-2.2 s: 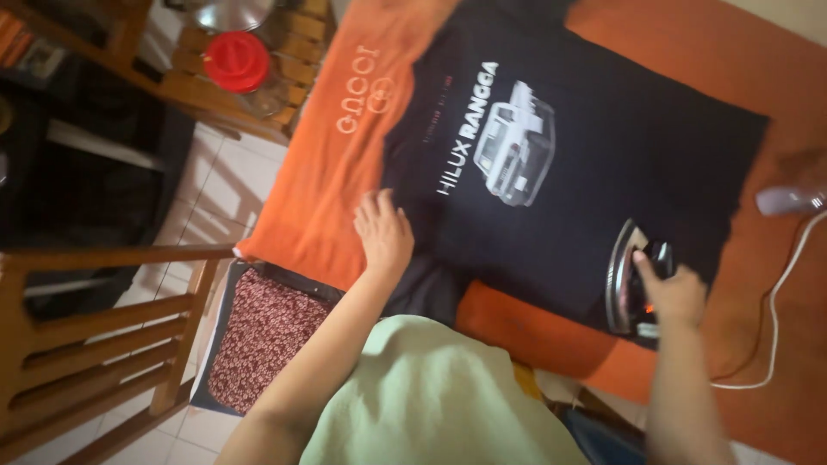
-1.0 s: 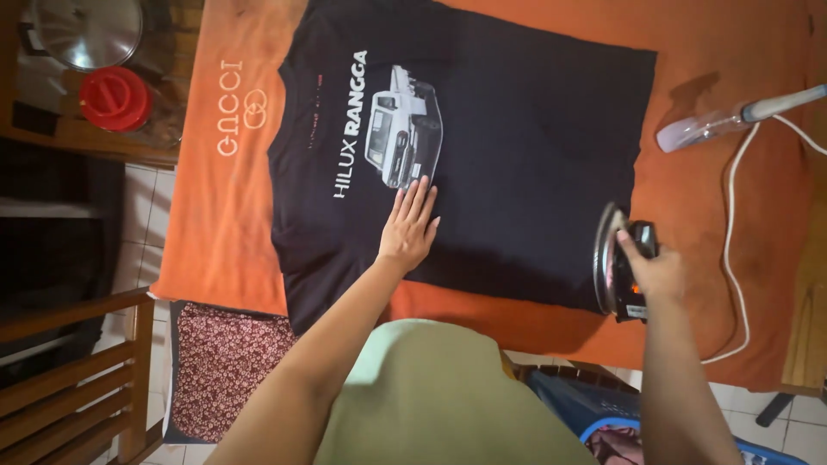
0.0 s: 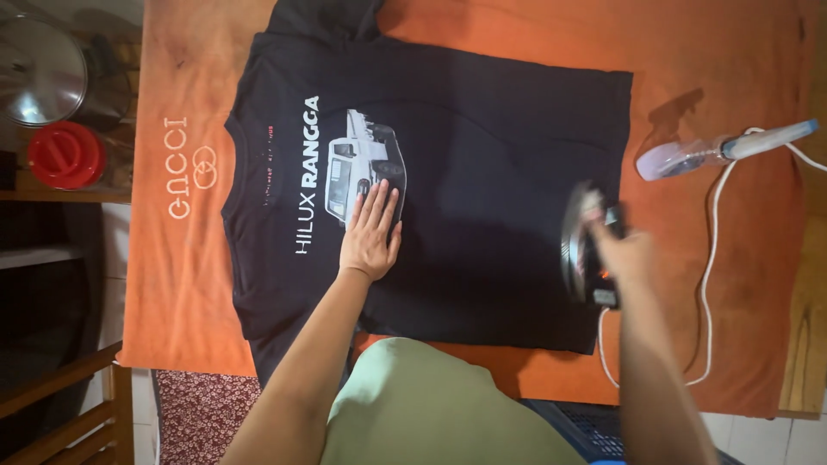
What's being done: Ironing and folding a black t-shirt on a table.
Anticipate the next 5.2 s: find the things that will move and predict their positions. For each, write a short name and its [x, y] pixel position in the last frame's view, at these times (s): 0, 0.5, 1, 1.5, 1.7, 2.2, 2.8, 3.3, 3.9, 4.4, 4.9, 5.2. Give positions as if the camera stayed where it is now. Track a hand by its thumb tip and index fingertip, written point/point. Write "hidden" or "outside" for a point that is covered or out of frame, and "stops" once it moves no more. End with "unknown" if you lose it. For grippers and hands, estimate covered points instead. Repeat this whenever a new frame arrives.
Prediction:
black t-shirt with truck print: [426, 194] [426, 194] [426, 194] [427, 185] [427, 189] [427, 170] [427, 170] [430, 172] [433, 168] [434, 159] [444, 156] [438, 152]
black and chrome clothes iron: [592, 248] [529, 176] [515, 166] [515, 166] [515, 166] [520, 166] [505, 77] [465, 115] [433, 67] [431, 38] [390, 50] [347, 45]
left hand: [399, 225]/[392, 187] [390, 220]/[384, 185] [387, 85]/[387, 53] [388, 16]/[382, 7] [390, 7]/[382, 3] [396, 47]/[394, 24] [346, 124]/[341, 95] [384, 14]/outside outside outside/[267, 5] outside outside
right hand: [587, 218]/[598, 241] [493, 165]/[527, 160] [563, 69]/[578, 86] [613, 47]/[627, 60] [631, 52]/[642, 63] [517, 136]/[551, 136] [469, 54]/[509, 59] [429, 102]/[459, 96] [401, 41]/[431, 29] [390, 16]/[429, 15] [342, 39]/[374, 33] [297, 25]/[336, 18]

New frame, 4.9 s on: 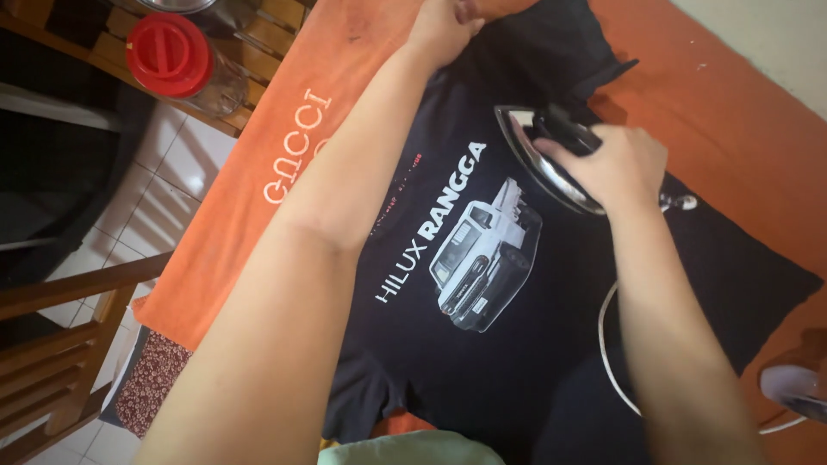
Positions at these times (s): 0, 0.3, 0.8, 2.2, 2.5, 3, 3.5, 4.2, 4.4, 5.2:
black t-shirt with truck print: [549, 284] [550, 284] [552, 283] [527, 297] stops
black and chrome clothes iron: [558, 155] [514, 127] [505, 109] [517, 145] [575, 201] [613, 197] [706, 293] [753, 335] [767, 337] [692, 398]
left hand: [480, 23]/[465, 16] [466, 18]/[464, 16] [395, 123]/[384, 119] [408, 193]/[397, 154] [435, 196]/[424, 151] [503, 230]/[504, 180] [521, 254]/[524, 209] [556, 309]/[569, 262] [557, 309]/[569, 262] [456, 373]/[459, 333]
right hand: [532, 155]/[567, 159] [490, 117]/[536, 125] [474, 107]/[528, 110] [483, 147]/[531, 141] [552, 195]/[601, 209] [601, 180]/[645, 209] [728, 274]/[756, 311] [778, 326]/[807, 373] [807, 326]/[823, 374] [722, 393]/[733, 441]

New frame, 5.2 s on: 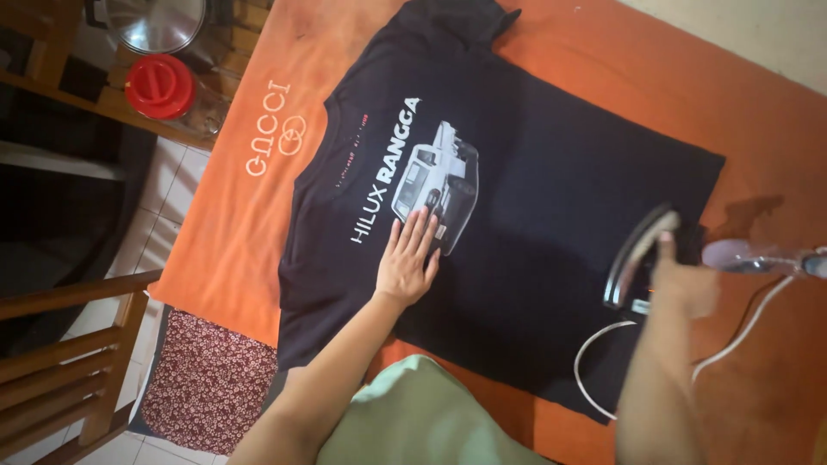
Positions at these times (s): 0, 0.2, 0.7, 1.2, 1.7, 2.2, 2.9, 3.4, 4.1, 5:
black t-shirt with truck print: [494, 213] [494, 213] [494, 213] [494, 213] [494, 213] [495, 211] [503, 187] [497, 181] [497, 212] [484, 248]
black and chrome clothes iron: [649, 265] [661, 293] [537, 377] [693, 400] [706, 405] stops
left hand: [438, 252]/[433, 215] [438, 253]/[433, 217] [444, 333]/[439, 299] [423, 365]/[421, 329] [385, 356]/[400, 335] [311, 323]/[318, 307] [354, 205]/[300, 171] [308, 209]/[294, 209] [292, 237]/[276, 251] [418, 343]/[431, 313]
right hand: [658, 234]/[681, 277] [664, 268]/[685, 306] [517, 382]/[545, 393] [684, 376]/[734, 398] [521, 395]/[525, 376] [606, 399]/[605, 384] [637, 311]/[647, 314] [623, 330]/[636, 339] [648, 377]/[668, 382] [535, 369]/[560, 345]

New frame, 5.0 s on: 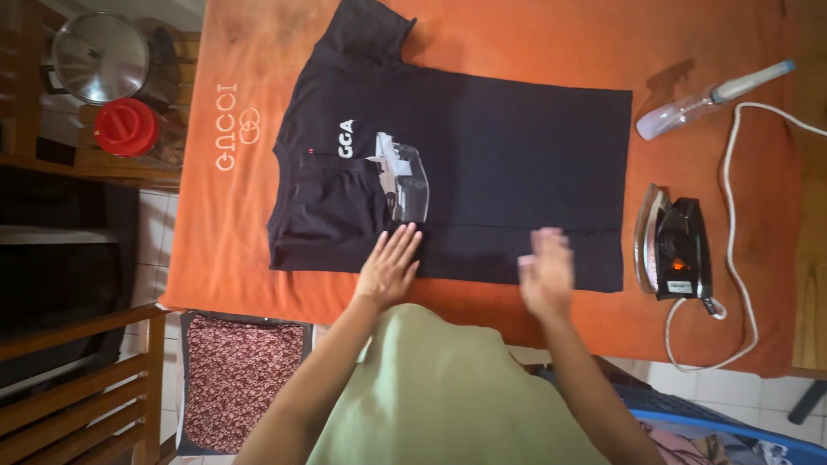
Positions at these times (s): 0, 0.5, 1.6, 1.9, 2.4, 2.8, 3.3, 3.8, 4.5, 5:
black and chrome clothes iron: [672, 245] [672, 245] [672, 245] [672, 245] [672, 245] [672, 245] [672, 245] [672, 245] [612, 253] [374, 244]
clear spray bottle with blue nozzle: [707, 99] [707, 99] [614, 122] [466, 280] [484, 312] [578, 364] [656, 278] [691, 152] [660, 145] [660, 145]
left hand: [417, 264]/[421, 233] [422, 271]/[423, 236] [359, 271]/[339, 238] [283, 265]/[259, 241] [300, 263]/[294, 242] [432, 276]/[440, 252] [485, 277]/[496, 250] [482, 274]/[492, 245] [350, 281]/[350, 255] [241, 219]/[231, 219]
right hand: [526, 259]/[541, 234] [557, 261]/[582, 234] [613, 113]/[646, 89] [444, 277]/[430, 255] [456, 306]/[453, 294] [567, 342]/[571, 328] [659, 265]/[707, 247] [693, 138]/[761, 123] [603, 233]/[621, 241] [354, 257]/[380, 248]

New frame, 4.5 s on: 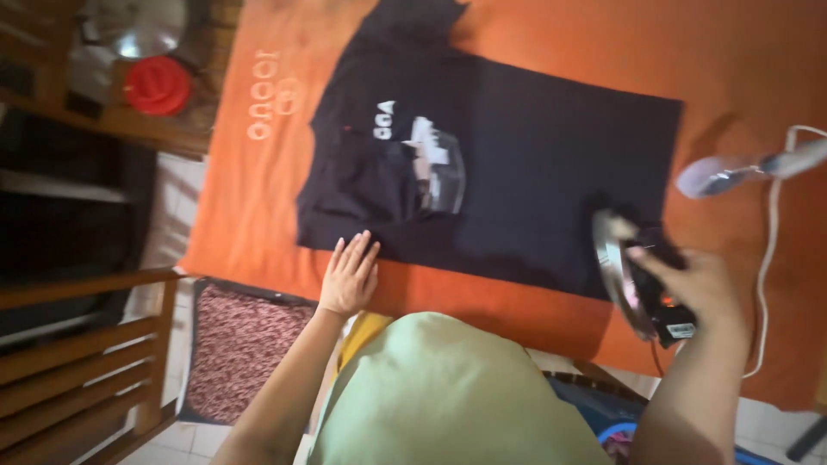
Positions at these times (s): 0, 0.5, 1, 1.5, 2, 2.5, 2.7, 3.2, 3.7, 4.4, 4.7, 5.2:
black t-shirt with truck print: [485, 171] [485, 171] [475, 160] [450, 159] [451, 167] [441, 167] [441, 171] [435, 174] [432, 166] [455, 167] [460, 171] [468, 176]
black and chrome clothes iron: [643, 278] [404, 239] [392, 235] [373, 232] [337, 223] [354, 243] [337, 237] [330, 233] [338, 241] [464, 260] [463, 264] [445, 249]
left hand: [376, 272]/[378, 246] [280, 198]/[270, 198] [332, 172]/[314, 166] [292, 174]/[283, 165] [292, 237]/[281, 239] [287, 240]/[282, 243] [286, 241]/[281, 242] [282, 246]/[279, 247] [258, 229]/[252, 232] [400, 217]/[419, 196] [412, 223]/[416, 205] [398, 252]/[405, 231]
right hand: [638, 256]/[654, 267] [384, 248]/[409, 243] [372, 246]/[394, 237] [352, 240]/[376, 234] [308, 225]/[339, 223] [325, 253]/[355, 245] [310, 244]/[338, 238] [297, 244]/[328, 240] [310, 253]/[338, 244] [440, 256]/[469, 263] [439, 259]/[463, 267] [422, 237]/[446, 239]

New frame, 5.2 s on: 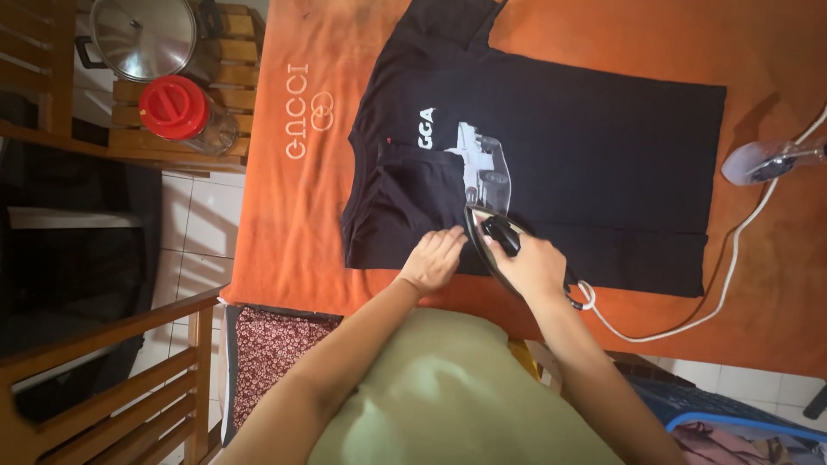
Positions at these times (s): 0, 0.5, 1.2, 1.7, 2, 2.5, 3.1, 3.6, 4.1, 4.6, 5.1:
black t-shirt with truck print: [530, 168] [530, 168] [530, 168] [530, 168] [512, 161] [493, 152] [488, 148] [515, 153] [507, 153] stops
black and chrome clothes iron: [504, 248] [581, 264] [676, 261] [683, 252] stops
left hand: [454, 254]/[461, 233] [489, 270]/[500, 240] [493, 267]/[501, 235] [367, 256]/[349, 226] [366, 248]/[361, 219] [367, 244]/[364, 211] [372, 225]/[358, 192] [367, 169]/[348, 139] [398, 207]/[396, 175] [398, 207]/[397, 175] [403, 191]/[397, 157]
right hand: [486, 240]/[506, 238] [575, 240]/[600, 269] [681, 236]/[710, 257] [496, 182]/[513, 171] [442, 158]/[460, 163] [396, 142]/[406, 128] [402, 124]/[409, 111] [467, 158]/[477, 172] [452, 163]/[468, 164] [453, 194]/[464, 173] [430, 194]/[439, 163]

